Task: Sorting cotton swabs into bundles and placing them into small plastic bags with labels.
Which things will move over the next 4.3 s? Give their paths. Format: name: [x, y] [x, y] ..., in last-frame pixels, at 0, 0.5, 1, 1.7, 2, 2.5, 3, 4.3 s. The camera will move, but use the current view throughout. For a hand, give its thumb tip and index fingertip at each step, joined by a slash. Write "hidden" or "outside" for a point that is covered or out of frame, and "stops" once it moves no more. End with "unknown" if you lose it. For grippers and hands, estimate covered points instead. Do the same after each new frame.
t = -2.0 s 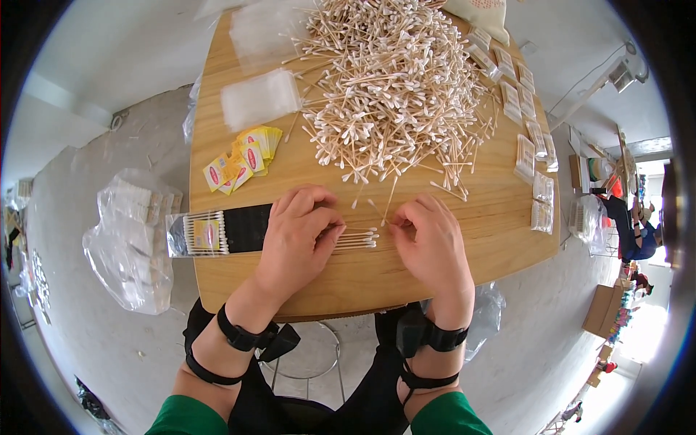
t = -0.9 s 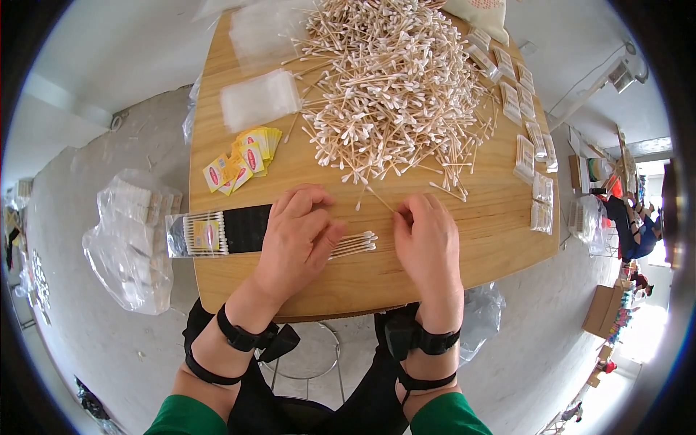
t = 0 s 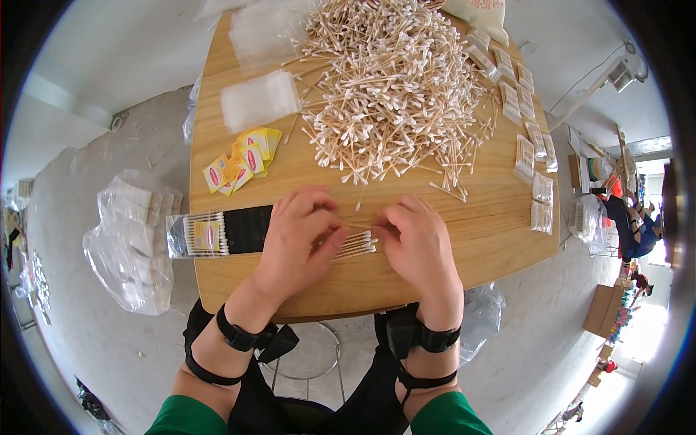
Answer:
left hand: [339, 233]/[333, 225] [341, 230]/[332, 227] [341, 226]/[335, 220] [340, 237]/[338, 232] [339, 232]/[335, 228] [340, 227]/[337, 220] [345, 234]/[336, 232] [332, 220]/[329, 205]
right hand: [384, 223]/[387, 218] [394, 212]/[395, 199] [425, 203]/[429, 196] [397, 214]/[398, 212] [399, 221]/[401, 219] [375, 217]/[381, 204] [380, 189]/[389, 171] [401, 199]/[404, 195]

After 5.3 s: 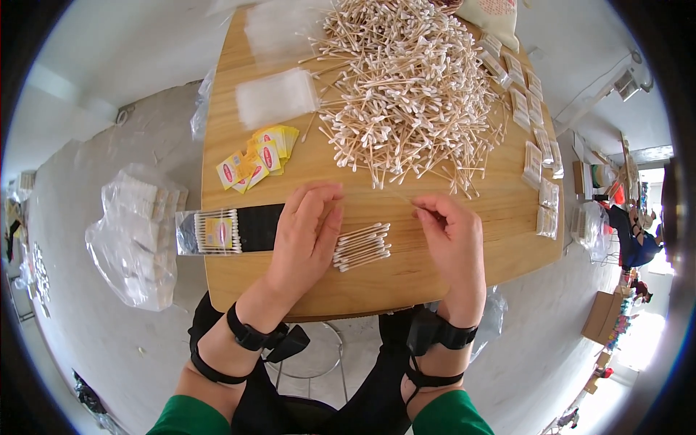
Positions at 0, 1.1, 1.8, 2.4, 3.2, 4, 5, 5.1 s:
bundle of cotton swabs: [362, 247] [353, 248] [331, 247] [319, 244] [330, 241] stops
left hand: [337, 210]/[337, 197] [303, 225]/[321, 181] [279, 206]/[308, 177] [268, 213]/[296, 183] [298, 215]/[329, 180] [306, 218]/[337, 182] stops
right hand: [417, 211]/[416, 202] [391, 224]/[365, 193] [377, 225]/[347, 193] [378, 216]/[342, 188] [414, 216]/[383, 186] [362, 240]/[363, 255] [367, 231]/[358, 238] [367, 230]/[358, 237]

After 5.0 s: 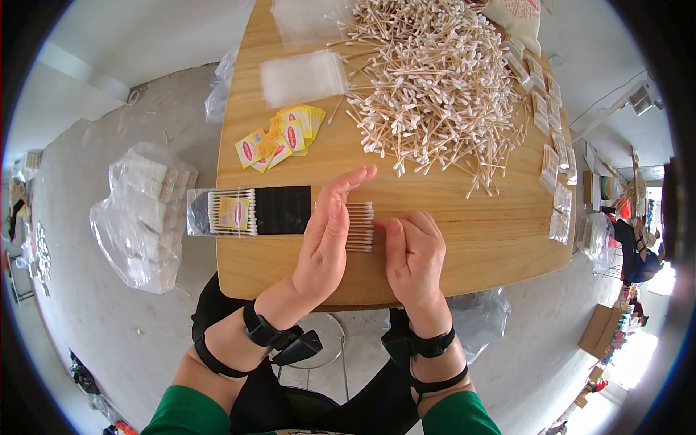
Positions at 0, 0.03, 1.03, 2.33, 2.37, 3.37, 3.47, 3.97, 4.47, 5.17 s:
bundle of cotton swabs: [358, 226] [358, 226] [359, 224] hidden hidden [278, 212] [275, 212] [253, 212] stops
left hand: [335, 204]/[364, 169] [335, 204]/[364, 169] [337, 203]/[365, 172] [222, 180]/[208, 151] [222, 179]/[209, 151] [223, 180]/[217, 149] [203, 182]/[209, 147] [168, 180]/[208, 148] stops
right hand: [389, 220]/[379, 227] [390, 220]/[379, 226] [367, 238]/[376, 202] unknown

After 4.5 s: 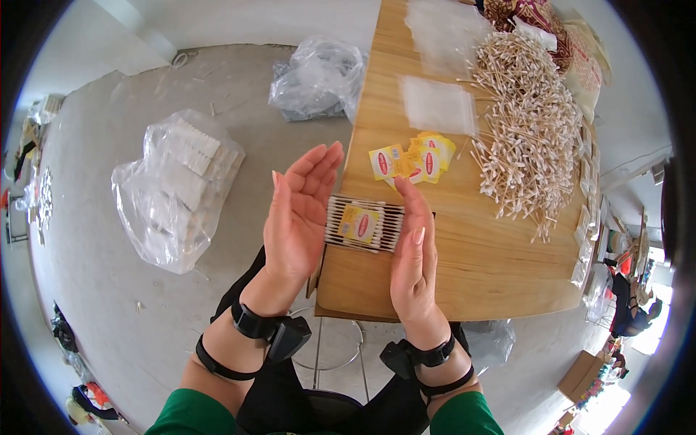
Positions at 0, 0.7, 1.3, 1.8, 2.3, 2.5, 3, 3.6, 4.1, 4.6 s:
bundle of cotton swabs: [378, 226] [377, 227] [364, 226] [361, 225] [359, 224] stops
left hand: [271, 169]/[323, 146] [276, 168]/[329, 147] [277, 169]/[333, 147] [278, 172]/[331, 147] [276, 175]/[332, 149] [281, 178]/[337, 150] [290, 182]/[336, 152] [395, 220]/[403, 186] [455, 234]/[472, 199] [450, 212]/[461, 208]

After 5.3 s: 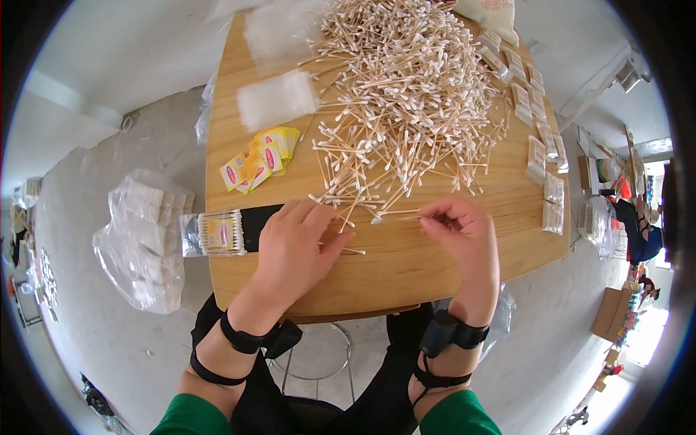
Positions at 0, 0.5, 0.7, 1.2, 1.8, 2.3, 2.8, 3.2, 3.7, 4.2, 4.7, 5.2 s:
left hand: [343, 237]/[337, 227] [320, 239]/[315, 234] [322, 252]/[316, 244] [325, 230]/[320, 223] [321, 242]/[314, 234] [334, 239]/[325, 232] [332, 236]/[324, 229] [331, 236]/[323, 228] [328, 234]/[320, 226] [315, 204]/[310, 200] [311, 202]/[305, 199] [306, 206]/[298, 202]
right hand: [426, 216]/[426, 210] [408, 232]/[406, 224] [396, 235]/[395, 230] [370, 230]/[372, 223] [388, 222]/[390, 220] [377, 227]/[381, 225] [373, 225]/[380, 222] [371, 233]/[381, 223] [375, 229]/[382, 225] [375, 215]/[378, 207] [373, 235]/[373, 226] [369, 224]/[372, 223]

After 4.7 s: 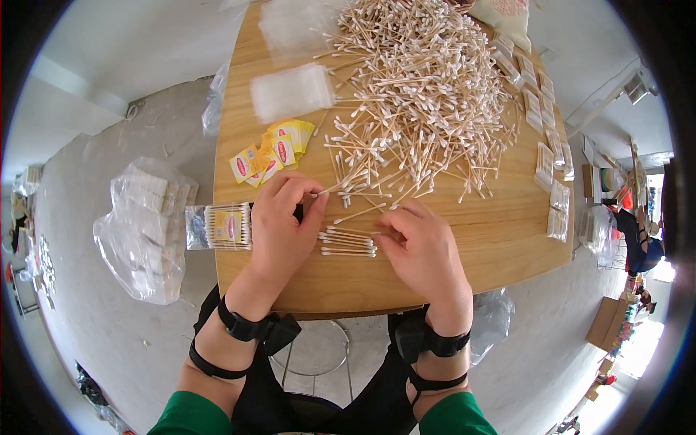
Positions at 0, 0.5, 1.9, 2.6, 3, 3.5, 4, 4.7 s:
left hand: [321, 198]/[315, 194] [316, 202]/[309, 198] [321, 200]/[321, 192] [321, 201]/[318, 195] [325, 209]/[321, 203] [325, 208]/[322, 201] [330, 212]/[338, 203] [289, 221]/[322, 189]
right hand: [383, 234]/[383, 225] [379, 223]/[382, 222] [357, 221]/[348, 208] [388, 223]/[386, 220] [391, 215]/[386, 208] [422, 203]/[422, 200] [407, 210]/[387, 195] [395, 216]/[360, 195]

